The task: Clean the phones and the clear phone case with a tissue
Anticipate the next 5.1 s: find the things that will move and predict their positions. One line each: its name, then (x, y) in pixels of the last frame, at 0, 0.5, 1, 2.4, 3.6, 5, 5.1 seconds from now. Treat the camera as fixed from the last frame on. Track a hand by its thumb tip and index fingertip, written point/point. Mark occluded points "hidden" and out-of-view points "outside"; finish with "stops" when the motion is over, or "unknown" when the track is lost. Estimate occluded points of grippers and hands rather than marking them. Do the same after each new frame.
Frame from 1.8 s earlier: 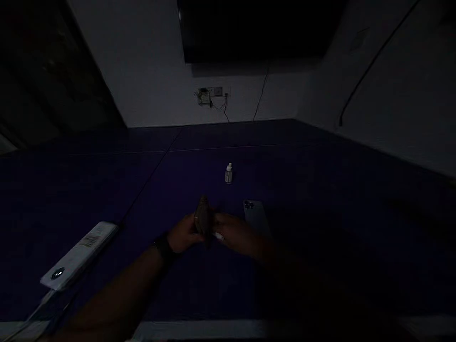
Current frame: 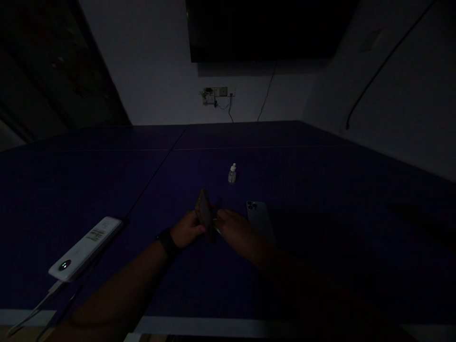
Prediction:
phone case with printed back: (204, 211) (205, 218) (204, 225) (210, 225) stops
white tissue: (217, 228) (220, 233) (225, 223) (199, 238) (222, 242) (232, 219) (232, 221)
left hand: (203, 229)/(215, 211) (203, 245)/(216, 213) (207, 254)/(214, 213) (211, 254)/(217, 220) (210, 253)/(213, 217) stops
right hand: (216, 227)/(215, 230) (217, 233)/(213, 236) (223, 229)/(214, 223) (205, 239)/(188, 238) (223, 245)/(207, 242) (231, 224)/(222, 220) (231, 227)/(224, 224)

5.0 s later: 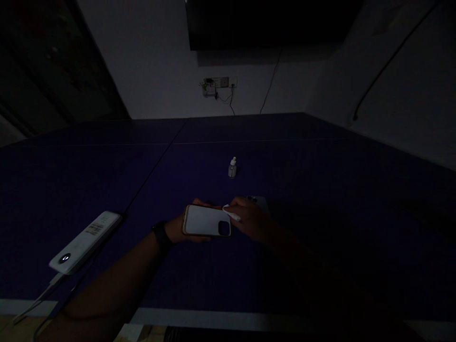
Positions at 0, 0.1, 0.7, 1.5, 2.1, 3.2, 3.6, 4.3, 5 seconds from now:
phone case with printed back: (207, 221) (208, 221) (202, 214) (218, 233) (217, 229) stops
white tissue: (232, 214) (232, 216) (233, 213) (259, 197) (257, 200) (227, 208) (229, 213) (227, 208) (224, 209)
left hand: (207, 246)/(210, 209) (208, 245)/(210, 210) (203, 234)/(204, 205) (210, 251)/(219, 215) (220, 258)/(214, 200) (215, 262)/(212, 202) (216, 262)/(212, 202) unknown
right hand: (230, 219)/(221, 215) (231, 222)/(223, 219) (230, 218)/(223, 214) (254, 202)/(245, 199) (254, 203)/(245, 199) (227, 216)/(218, 210) (229, 207)/(220, 207) (226, 205)/(225, 202) (236, 217)/(219, 212)

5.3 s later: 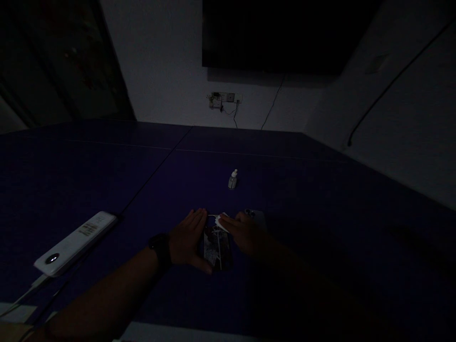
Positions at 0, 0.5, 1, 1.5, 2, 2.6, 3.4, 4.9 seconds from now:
white tissue: (222, 222) (221, 225) (223, 219) (218, 222) (224, 224) (219, 221) (220, 224) (220, 233)
right hand: (231, 231)/(216, 223) (229, 231)/(214, 225) (230, 227)/(215, 220) (227, 229)/(212, 224) (231, 230)/(215, 225) (227, 229)/(212, 224) (229, 230)/(211, 227) (230, 238)/(212, 237)

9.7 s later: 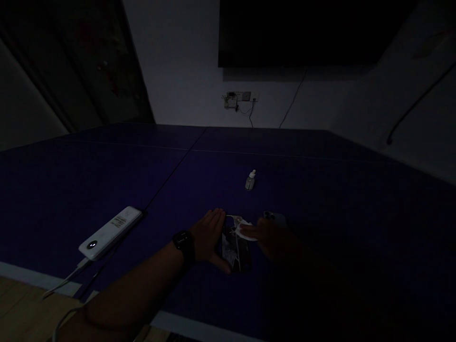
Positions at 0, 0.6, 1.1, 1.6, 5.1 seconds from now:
white tissue: (245, 231) (237, 237) (244, 239) (245, 230) (231, 232)
right hand: (257, 241)/(237, 234) (251, 245)/(231, 242) (256, 244)/(238, 245) (257, 240)/(236, 234) (240, 241)/(227, 237)

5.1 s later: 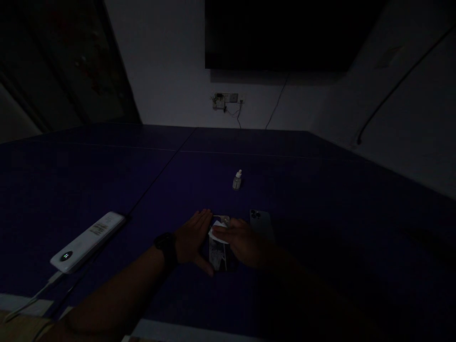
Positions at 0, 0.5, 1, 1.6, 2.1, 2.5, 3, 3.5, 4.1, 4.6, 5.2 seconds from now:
white tissue: (218, 232) (215, 237) (219, 241) (217, 233) (224, 235) (224, 233) (229, 238) (228, 226) (225, 219) (222, 223) (226, 227)
right hand: (227, 241)/(214, 237) (225, 246)/(209, 241) (228, 246)/(212, 249) (226, 243)/(210, 240) (236, 242)/(219, 240) (234, 239)/(219, 238) (238, 241)/(221, 241) (237, 231)/(219, 225) (235, 229)/(218, 221) (234, 231)/(216, 225) (236, 232)/(218, 227)

